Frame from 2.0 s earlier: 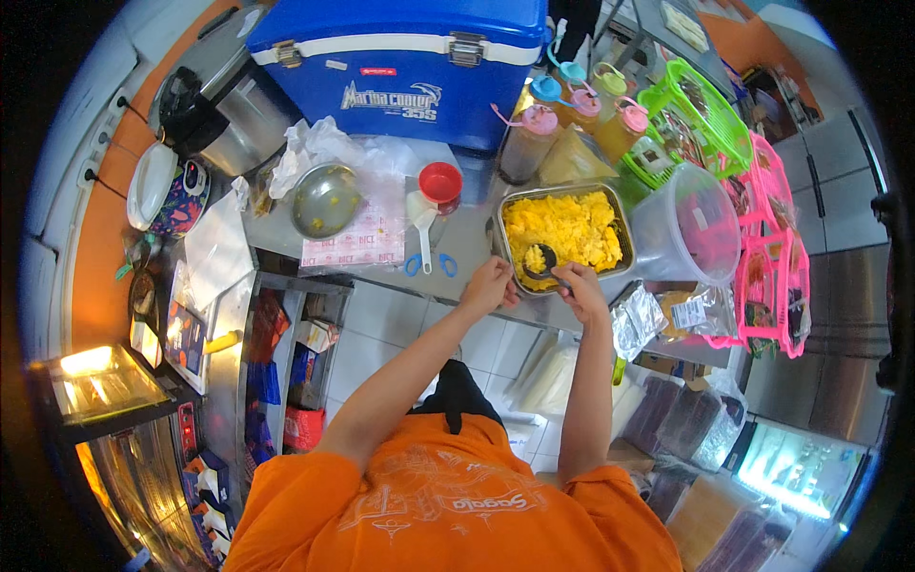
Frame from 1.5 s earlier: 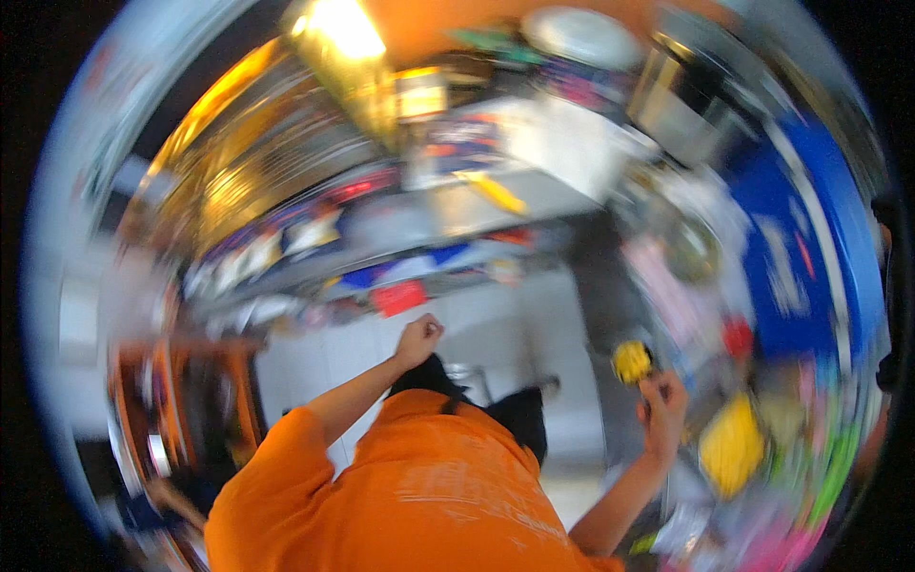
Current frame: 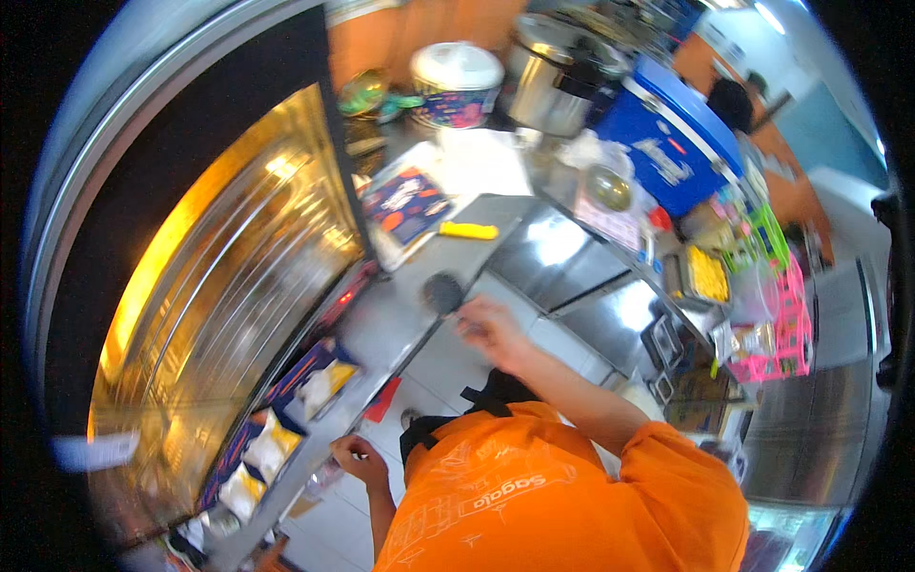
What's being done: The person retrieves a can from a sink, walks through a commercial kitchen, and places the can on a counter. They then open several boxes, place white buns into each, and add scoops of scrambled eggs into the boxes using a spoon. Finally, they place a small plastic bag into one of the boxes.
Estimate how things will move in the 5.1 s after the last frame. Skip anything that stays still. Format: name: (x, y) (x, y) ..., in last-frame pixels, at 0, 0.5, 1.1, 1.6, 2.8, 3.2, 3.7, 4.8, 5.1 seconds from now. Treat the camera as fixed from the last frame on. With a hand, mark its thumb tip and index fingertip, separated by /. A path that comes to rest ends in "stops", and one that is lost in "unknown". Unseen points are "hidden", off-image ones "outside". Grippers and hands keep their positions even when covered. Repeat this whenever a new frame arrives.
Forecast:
black serving spoon: (445, 295) (725, 281) (710, 240) hidden hidden hidden hidden hidden hidden
flat blue printed food box: (407, 204) (407, 204) (399, 196) (491, 277) hidden hidden hidden hidden hidden
clear plastic glove: hidden hidden hidden hidden hidden (391, 216) (425, 186) (418, 172) (425, 163)
left hand: (350, 437)/(350, 440) (468, 276)/(463, 272) (391, 200)/(378, 177) (497, 286)/(449, 290) (472, 293)/(476, 296) (374, 194)/(374, 204) (424, 207)/(428, 212) (431, 192)/(419, 185) (446, 193)/(441, 184)
right hand: (467, 315)/(468, 317) (721, 294)/(716, 298) (561, 264)/(561, 250) (510, 267)/(487, 253) (463, 245)/(453, 224) (476, 242)/(467, 227) (485, 188)/(467, 161) (448, 189)/(461, 178) (441, 177)/(458, 170)

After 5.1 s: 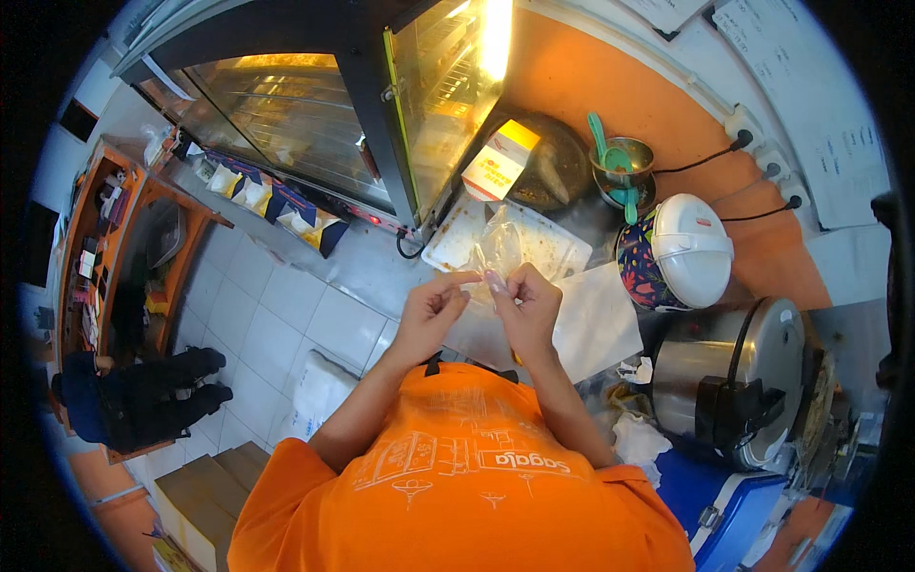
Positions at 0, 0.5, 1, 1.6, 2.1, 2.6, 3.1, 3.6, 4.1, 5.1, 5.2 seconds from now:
clear plastic glove: (496, 253) (475, 249) (451, 244) (431, 261) (431, 263) (399, 268) (242, 294) (143, 311) (177, 291) (202, 290) (204, 291)
left hand: (466, 291)/(477, 281) (457, 251)/(474, 238) (427, 245)/(452, 225) (428, 252)/(430, 247) (433, 265)/(431, 256) (407, 273)/(420, 251) (237, 290)/(230, 268) (123, 334)/(125, 279) (184, 289)/(173, 261) (220, 290)/(194, 259) (216, 291)/(195, 260)
right hand: (484, 279)/(505, 296) (472, 302)/(488, 310) (451, 316)/(465, 323) (435, 321)/(450, 326) (436, 318)/(453, 319) (416, 323)/(432, 329) (271, 350)/(275, 343) (178, 336)/(180, 327) (187, 254)/(194, 242) (220, 336)/(214, 298) (223, 337)/(213, 304)

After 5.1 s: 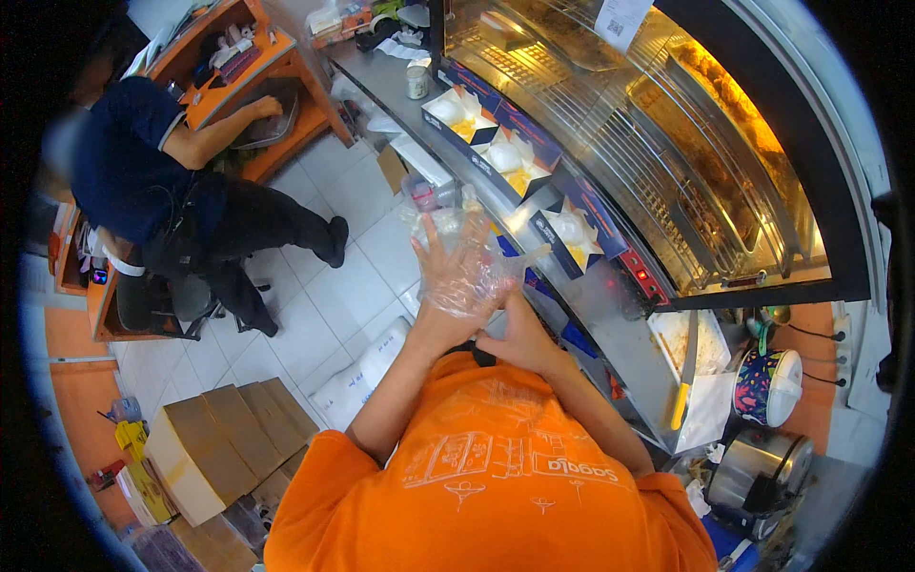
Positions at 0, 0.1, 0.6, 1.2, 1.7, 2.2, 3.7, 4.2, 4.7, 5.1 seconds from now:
clear plastic glove: (466, 265) (468, 268) (427, 256) (401, 246) (425, 255) (502, 276) (771, 322) hidden hidden hidden
left hand: (508, 284)/(483, 222) (506, 283)/(485, 225) (438, 247)/(436, 207) (435, 229)/(396, 186) (478, 255)/(446, 197) (529, 279)/(541, 266) (886, 222)/(891, 191) unknown
right hand: (472, 336)/(480, 284) (465, 333)/(469, 288) (446, 319)/(441, 311) (436, 281)/(439, 267) (477, 217)/(491, 230) (567, 259)/(558, 249) (772, 329)/(789, 318) (797, 350)/(808, 342) (885, 243)/(893, 209) (860, 342)/(881, 319)

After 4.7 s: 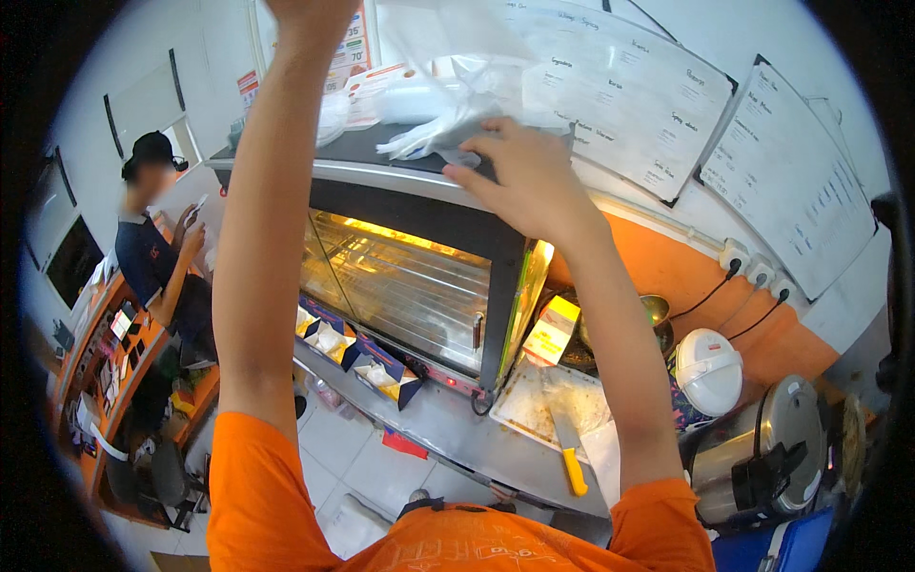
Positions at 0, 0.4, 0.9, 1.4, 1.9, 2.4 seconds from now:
clear plastic glove: (436, 50) (321, 280) (288, 398) (238, 360) (266, 384) (283, 380)
pile of plastic gloves: (440, 133) (452, 161) stops
left hand: outside (208, 278)/(222, 261) (275, 382)/(263, 351) (232, 371)/(223, 348) (257, 385)/(261, 382) (291, 400)/(281, 399)
right hand: (449, 175)/(469, 130) (391, 294)/(391, 250) (327, 411)/(318, 382) (260, 364)/(253, 356) (258, 376)/(259, 361) (282, 390)/(285, 367)

